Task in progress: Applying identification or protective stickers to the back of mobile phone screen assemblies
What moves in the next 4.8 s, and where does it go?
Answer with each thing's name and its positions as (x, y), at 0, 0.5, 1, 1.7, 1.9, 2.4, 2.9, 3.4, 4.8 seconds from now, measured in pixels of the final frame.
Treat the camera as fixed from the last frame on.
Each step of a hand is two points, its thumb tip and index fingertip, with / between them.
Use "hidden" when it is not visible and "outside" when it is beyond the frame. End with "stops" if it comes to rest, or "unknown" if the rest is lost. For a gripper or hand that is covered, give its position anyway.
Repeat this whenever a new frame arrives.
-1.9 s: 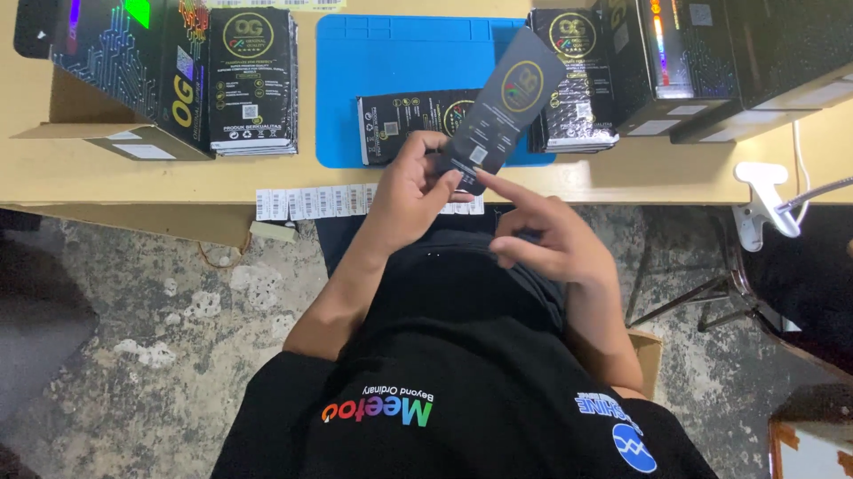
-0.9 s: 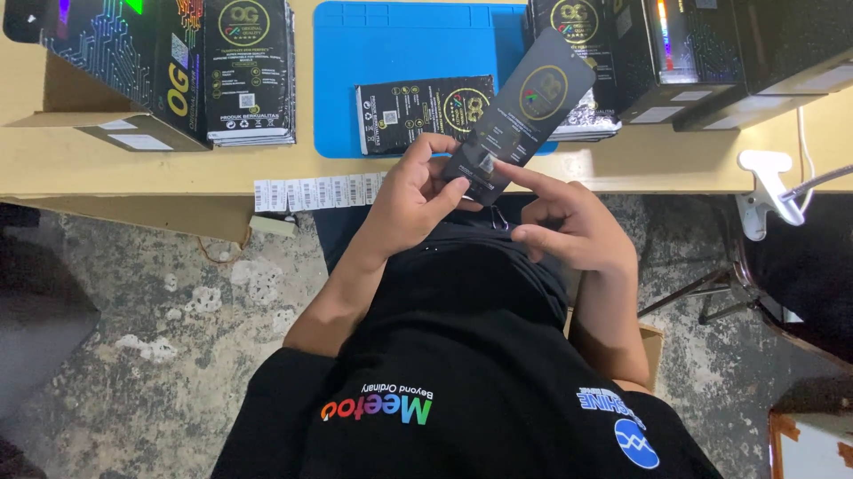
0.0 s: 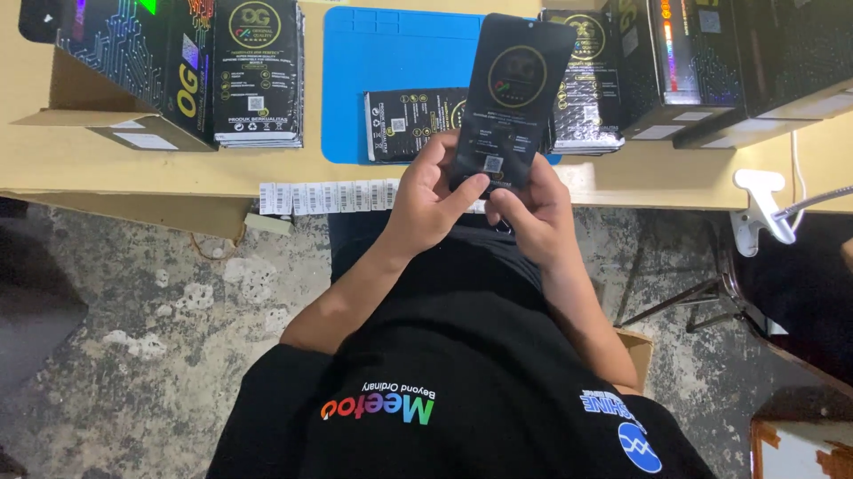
phone screen assembly with flex cable: (510, 104) (512, 106) (508, 111) (485, 123) (474, 127) (490, 118) (497, 121) (506, 129) (485, 114)
left hand: (487, 177)/(477, 146) (486, 164)/(494, 150) (452, 159)/(475, 151) (450, 147)/(470, 125) (455, 138)/(464, 130) (493, 156)/(468, 111) (476, 163)/(478, 122) (492, 175)/(488, 151) (479, 160)/(474, 136)
right hand: (494, 192)/(497, 153) (494, 195)/(491, 167) (497, 197)/(492, 163) (496, 199)/(490, 162) (486, 201)/(482, 159) (482, 196)/(481, 157) (501, 185)/(500, 158) (542, 164)/(510, 152) (530, 174)/(513, 138)

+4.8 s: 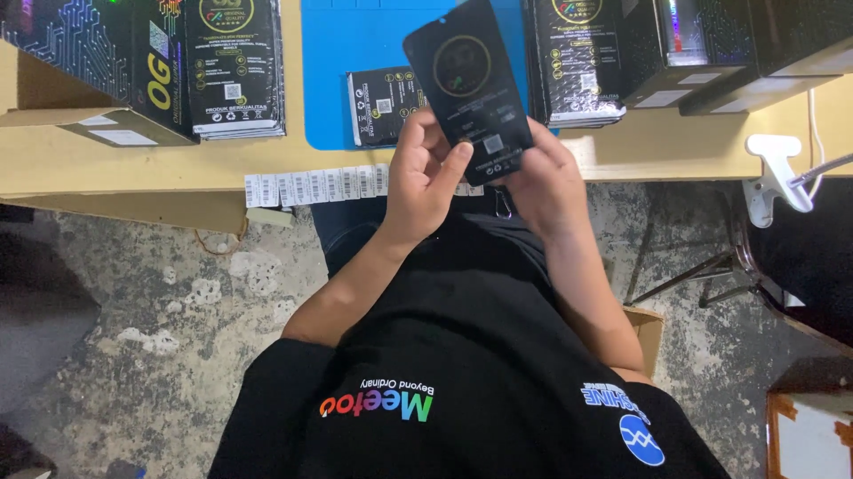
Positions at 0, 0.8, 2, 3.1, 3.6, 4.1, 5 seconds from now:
phone screen assembly with flex cable: (473, 93) (480, 100) (484, 131) (483, 129) (471, 145) (490, 132) (420, 68)
left hand: (468, 143)/(461, 117) (478, 152)/(467, 122) (464, 141)/(469, 123) (437, 123)/(458, 103) (443, 99)/(452, 74) (419, 105)/(435, 57) (434, 153)/(430, 89)
right hand: (524, 155)/(506, 118) (542, 140)/(505, 114) (485, 172)/(481, 148) (489, 168)/(484, 140) (478, 183)/(472, 153) (494, 173)/(491, 150) (481, 215)/(466, 188)

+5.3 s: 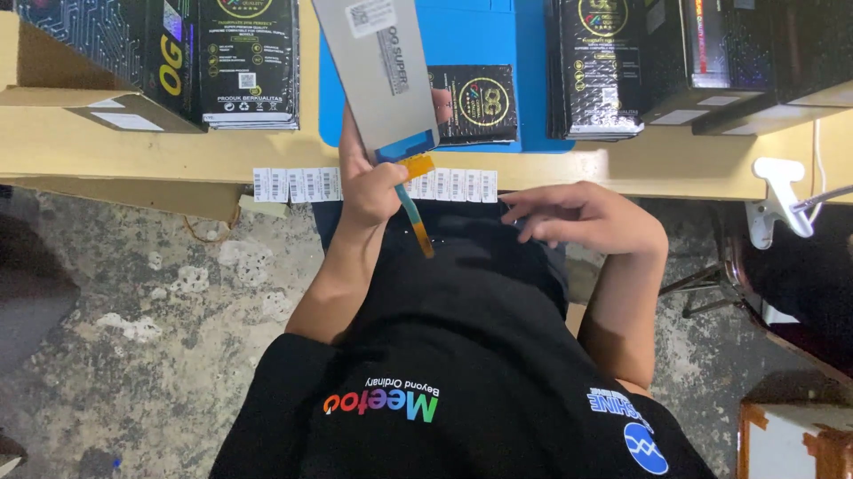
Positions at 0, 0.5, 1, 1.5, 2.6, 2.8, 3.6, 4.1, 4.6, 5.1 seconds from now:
phone screen assembly with flex cable: (381, 60) (396, 72) (533, 139) (560, 179) (561, 183) (569, 184) (505, 126) (511, 133) (509, 133) (474, 110)
white barcode sticker: (489, 186) (489, 186) (589, 191) (566, 181) (565, 183) (570, 188) (491, 123) (499, 129) (497, 131) (462, 112)
left hand: (408, 163)/(393, 72) (419, 170)/(405, 80) (487, 225)/(520, 147) (497, 237)/(551, 203) (500, 238)/(565, 184) (513, 255)/(566, 183) (484, 213)/(503, 132) (487, 216)/(507, 131) (488, 223)/(502, 137) (466, 191)/(474, 112)
right hand: (537, 230)/(504, 201) (538, 221)/(497, 201) (582, 220)/(611, 214) (543, 176)/(576, 208) (542, 182)/(617, 177) (561, 173)/(694, 127) (575, 194)/(598, 187) (532, 242)/(545, 172) (547, 212)/(562, 164) (523, 255)/(517, 249)

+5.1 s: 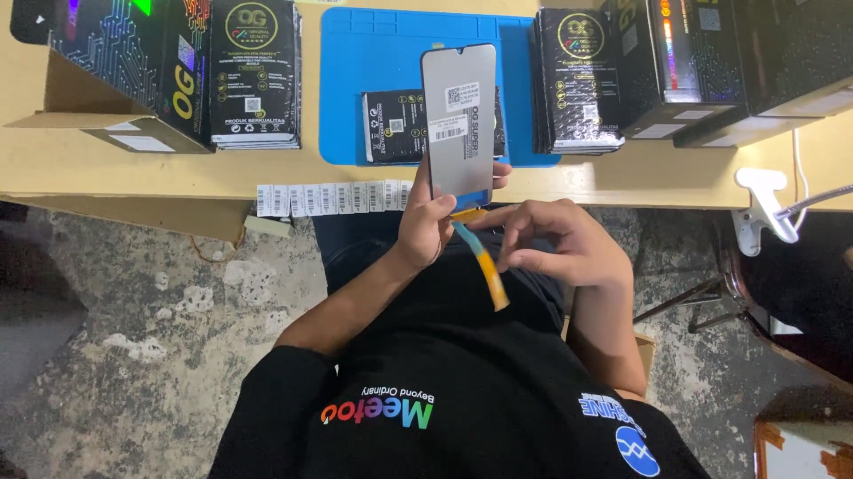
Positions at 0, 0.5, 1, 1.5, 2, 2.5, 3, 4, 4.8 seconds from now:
phone screen assembly with flex cable: (461, 126) (467, 123) (536, 100) (585, 119) (656, 115) (667, 119) (652, 127) (548, 137) hidden
black OG bubble pouch: (424, 126) (424, 126) (424, 126) (424, 126) (434, 136) (436, 141) (467, 160) (525, 143) (570, 63)
left hand: (455, 201)/(461, 129) (470, 210)/(465, 131) (485, 170)/(508, 107) (530, 212)/(541, 104) (451, 172)/(439, 95) (459, 185)/(459, 83) (485, 201)/(505, 110) (540, 189)/(530, 88) (548, 137)/(512, 33)
right hand: (507, 258)/(503, 254) (504, 251)/(500, 232) (496, 199)/(531, 121) (553, 161)/(555, 125) (630, 156)/(637, 136) (642, 163)/(655, 134) (628, 172)/(643, 134) (616, 170)/(624, 108) (559, 160)/(562, 129)

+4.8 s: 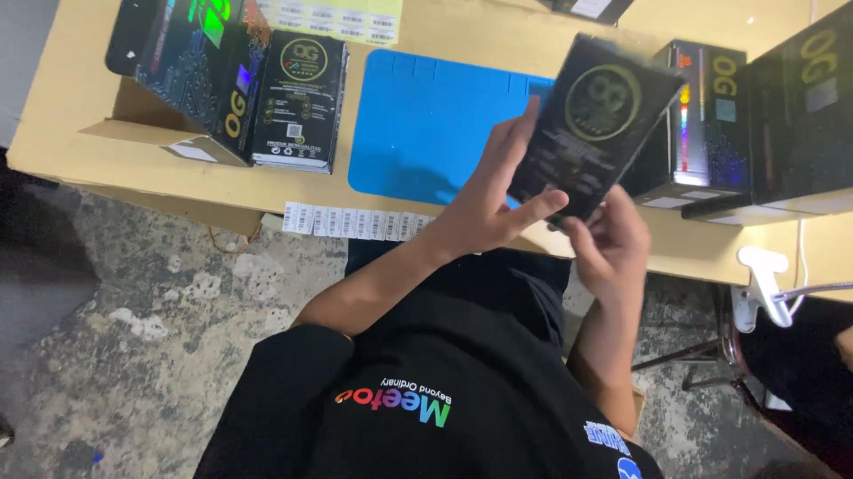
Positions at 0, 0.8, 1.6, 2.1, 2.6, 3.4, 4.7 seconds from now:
black OG bubble pouch: (299, 100) (299, 100) (299, 100) (299, 100) (299, 100) (315, 119) (487, 211)
left hand: (562, 198)/(541, 100) (560, 210)/(588, 170) (559, 234)/(586, 197) (541, 235)/(566, 197) (346, 150)/(340, 101) (353, 147)/(308, 94) (481, 239)/(524, 193)
right hand: (571, 216)/(577, 187) (602, 208)/(628, 168) (610, 210)/(627, 174) (604, 211)/(631, 172) (589, 209)/(602, 165) (556, 240)/(555, 206) (562, 226)/(551, 223)

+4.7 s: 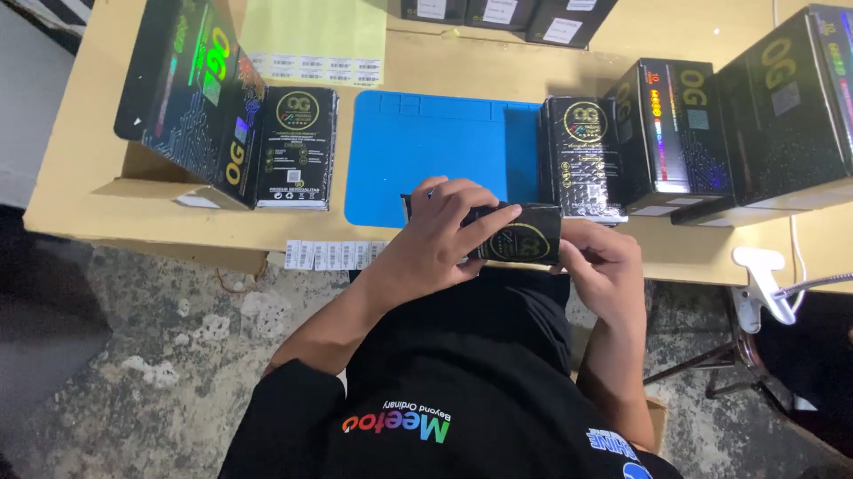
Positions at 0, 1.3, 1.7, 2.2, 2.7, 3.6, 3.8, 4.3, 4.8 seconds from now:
black OG bubble pouch: (482, 232) (428, 193) stops
phone screen assembly with flex cable: hidden (569, 239) (510, 155) (495, 157) (483, 165) (490, 159) (487, 155) (454, 128) (460, 139)
left hand: (480, 259)/(516, 212) (513, 275)/(565, 229) (475, 251)/(492, 145) (482, 261)/(477, 145) (472, 260)/(472, 143) (472, 249)/(478, 154) (468, 236)/(477, 136) (446, 201)/(443, 117) (457, 210)/(439, 132)
right hand: (555, 240)/(545, 238) (637, 217)/(622, 224) (534, 318)/(498, 283) (513, 317)/(485, 252) (506, 313)/(477, 255) (503, 307)/(474, 252) (498, 307)/(471, 251) (476, 332)/(441, 294) (490, 355)/(466, 326)

